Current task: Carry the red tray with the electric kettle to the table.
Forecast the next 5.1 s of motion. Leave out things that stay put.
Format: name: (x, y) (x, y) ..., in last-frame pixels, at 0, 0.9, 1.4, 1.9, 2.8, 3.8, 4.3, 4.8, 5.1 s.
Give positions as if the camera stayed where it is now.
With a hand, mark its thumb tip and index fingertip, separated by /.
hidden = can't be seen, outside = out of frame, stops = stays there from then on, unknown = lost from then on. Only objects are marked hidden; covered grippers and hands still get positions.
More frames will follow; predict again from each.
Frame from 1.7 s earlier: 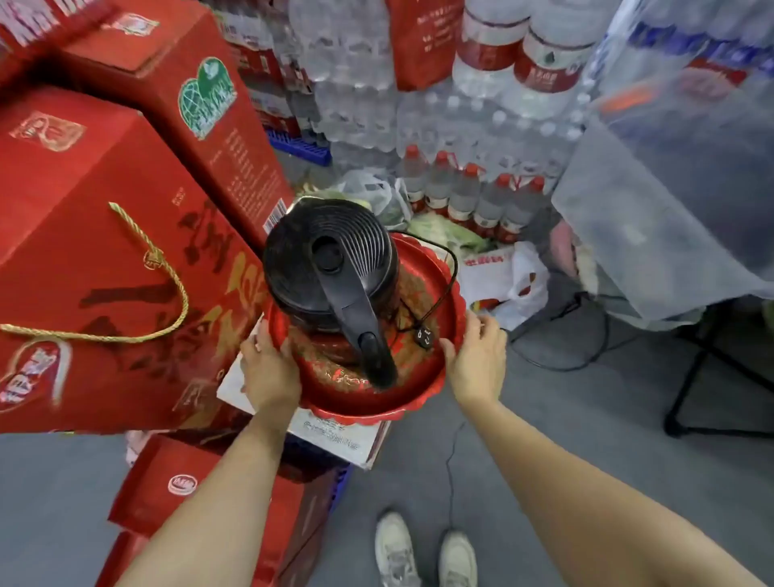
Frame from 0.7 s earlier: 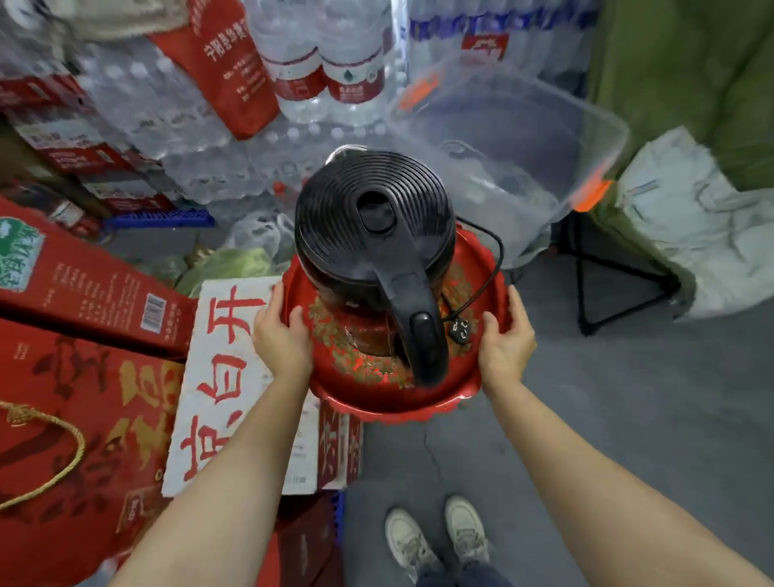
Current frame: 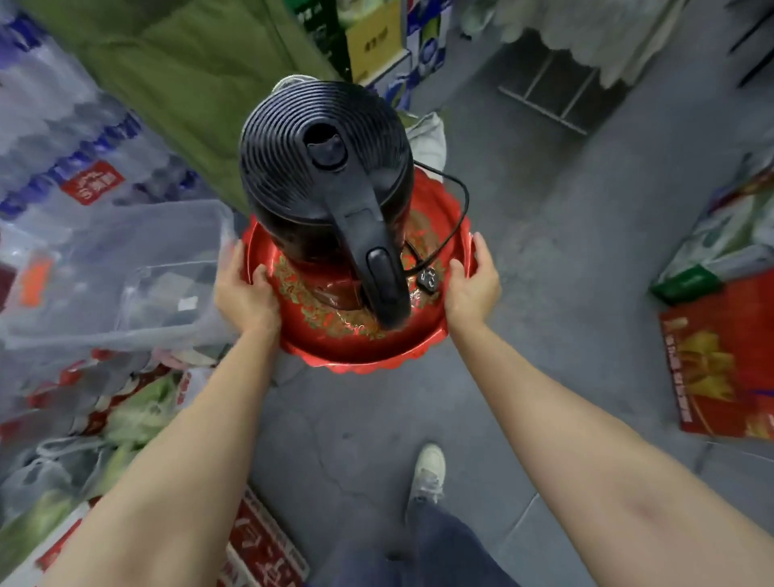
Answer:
red round tray: (358, 278) (609, 126) (726, 46) outside outside outside outside outside outside
red and black electric kettle: (329, 194) outside outside outside outside outside outside outside outside
left hand: (262, 270)/(241, 242) (563, 49)/(562, 24) outside outside outside outside outside outside outside
right hand: (456, 264)/(475, 235) (749, 124)/outside outside outside outside outside outside outside outside

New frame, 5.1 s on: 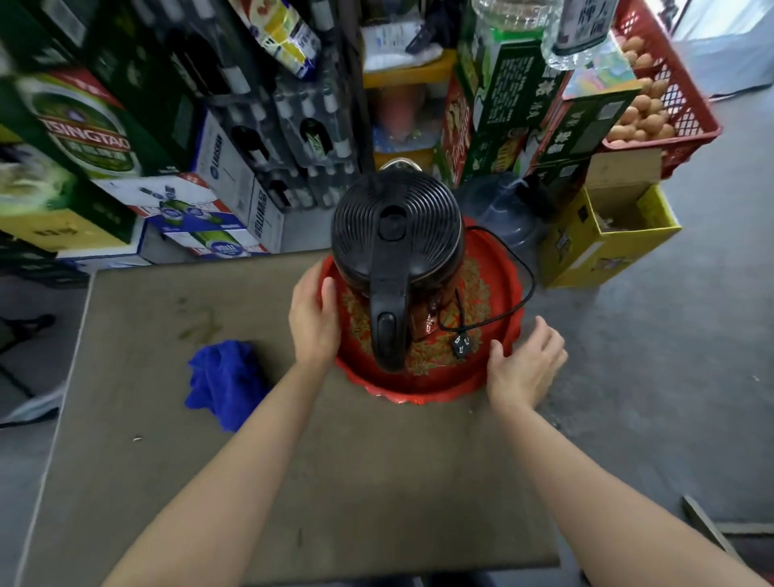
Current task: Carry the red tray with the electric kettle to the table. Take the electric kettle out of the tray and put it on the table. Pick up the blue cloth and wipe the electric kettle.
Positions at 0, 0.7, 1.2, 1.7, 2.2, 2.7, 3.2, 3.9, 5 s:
red and black electric kettle: (398, 248) (389, 256) (257, 206) (200, 242) (193, 260) (199, 274) stops
blue cloth: (226, 381) (226, 381) (226, 381) (226, 381) (226, 381) (224, 391) (225, 449) (211, 500) (256, 450)
left hand: (327, 277)/(327, 267) (375, 314)/(334, 266) (208, 259)/(173, 209) (161, 285)/(140, 247) (154, 309)/(134, 266) (166, 340)/(141, 296) (203, 453)/(209, 370) (128, 449)/(160, 427) (184, 436)/(177, 427)
right hand: (494, 339)/(535, 321) (394, 314)/(443, 246) (272, 273)/(352, 215) (219, 293)/(283, 248) (230, 321)/(286, 283) (252, 393)/(259, 361) (239, 383)/(219, 398) (296, 470)/(294, 452) (288, 460)/(322, 448)

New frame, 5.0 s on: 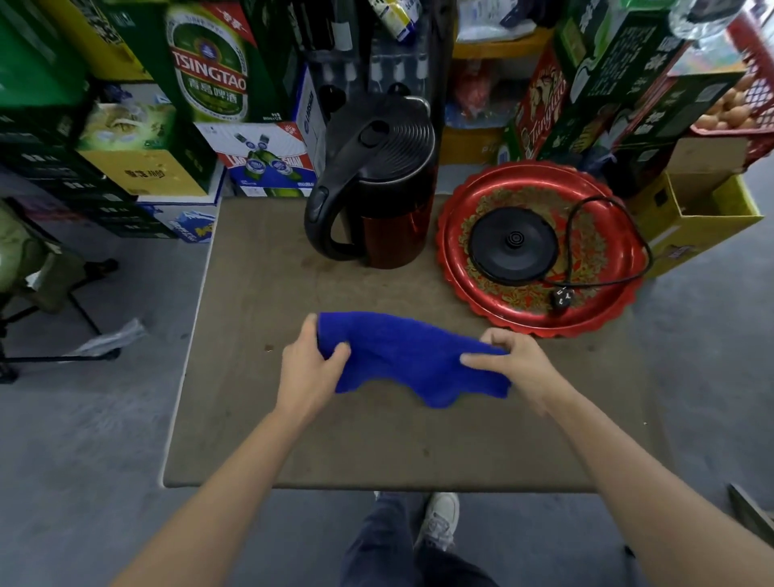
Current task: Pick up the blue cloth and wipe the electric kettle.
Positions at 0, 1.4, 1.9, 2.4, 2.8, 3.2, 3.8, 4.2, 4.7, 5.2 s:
red and black electric kettle: (381, 182) (350, 180) outside outside outside outside outside outside outside outside
blue cloth: (411, 356) (360, 140) outside hidden hidden outside outside outside outside outside
left hand: (341, 340)/(332, 332) (275, 55)/(260, 23) unknown
right hand: (457, 360)/(480, 357) (288, 171)/(320, 89) unknown

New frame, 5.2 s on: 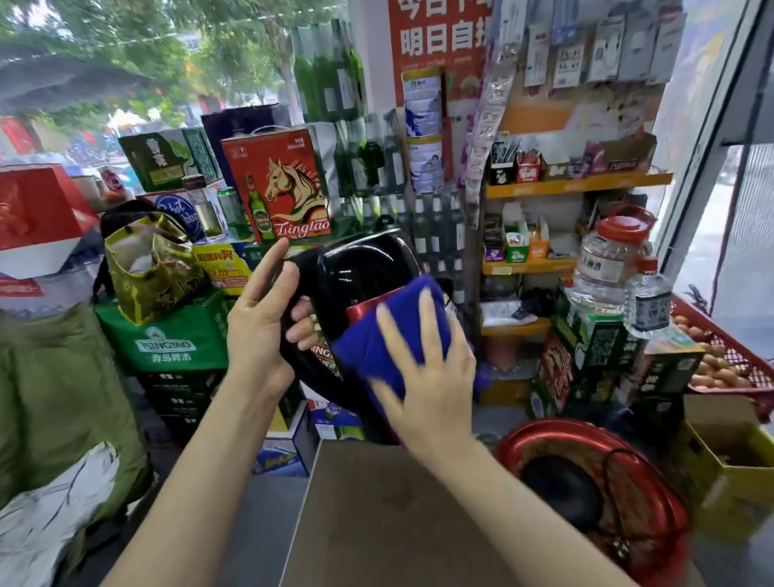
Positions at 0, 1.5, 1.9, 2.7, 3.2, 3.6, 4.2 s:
red and black electric kettle: (369, 321) (399, 440) (412, 451) (411, 463) (405, 456) (382, 451) (374, 396)
blue cloth: (397, 339) (504, 557) outside outside (336, 538) (374, 402) (388, 456)
left hand: (294, 268)/(290, 237) (418, 419)/(399, 401) (461, 478)/(437, 451) (366, 537)/(389, 550) (315, 507)/(335, 515) (398, 451)/(408, 425) (426, 503)/(418, 443)
right hand: (374, 365)/(386, 306) (518, 534)/(504, 532) (529, 580)/(522, 575) (426, 560)/(399, 565) (441, 497)/(467, 469) (441, 380)/(453, 371) (443, 333)/(447, 317)

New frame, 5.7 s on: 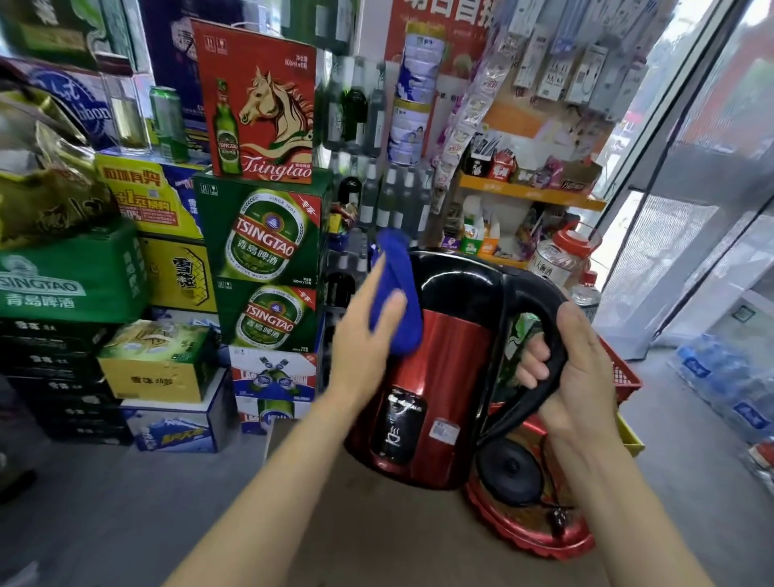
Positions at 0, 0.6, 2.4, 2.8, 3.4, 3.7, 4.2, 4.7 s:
red and black electric kettle: (433, 367) (433, 349) (405, 351) (410, 332) (427, 377) (456, 390) (457, 413) (424, 400)
blue cloth: (398, 290) (376, 256) (344, 302) (339, 332) (330, 385) (412, 313) (401, 318) (377, 491)
left hand: (402, 294)/(387, 258) (377, 249)/(411, 266) (355, 294)/(389, 317) (374, 378)/(406, 373) (321, 390)/(317, 363) (443, 329)/(436, 286) (411, 306)/(425, 319) (372, 454)/(401, 450)
right hand: (557, 304)/(550, 293) (578, 281)/(542, 278) (546, 287)/(540, 264) (520, 295)/(531, 272) (485, 371)/(508, 329) (484, 382)/(503, 334) (519, 388)/(536, 351) (466, 385)/(487, 370)

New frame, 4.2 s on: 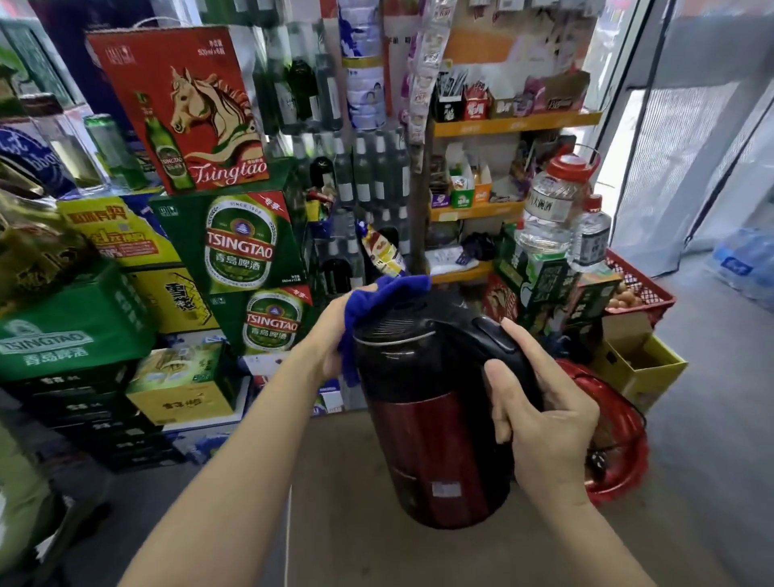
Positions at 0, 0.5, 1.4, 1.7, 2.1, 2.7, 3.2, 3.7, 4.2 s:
red and black electric kettle: (433, 405) (417, 385) (437, 438) (440, 439) (446, 444) (436, 449) (427, 470) (464, 537) (495, 572)
blue cloth: (375, 305) (395, 479) outside outside (496, 502) (493, 440) (481, 464) (461, 449) (441, 487)
left hand: (382, 290)/(401, 300) (385, 442)/(412, 435) (361, 549)/(392, 570) outside (463, 424)/(434, 382) (479, 454)/(455, 388) (456, 508)/(447, 425) outside/(508, 531) (422, 561)/(520, 566)
right hand: (496, 366)/(511, 319) (457, 361)/(479, 339) (426, 513)/(450, 484) outside/(450, 571) (522, 493)/(501, 468) (497, 447)/(503, 423) (498, 455)/(490, 432) (472, 453)/(455, 446) (430, 519)/(419, 523)

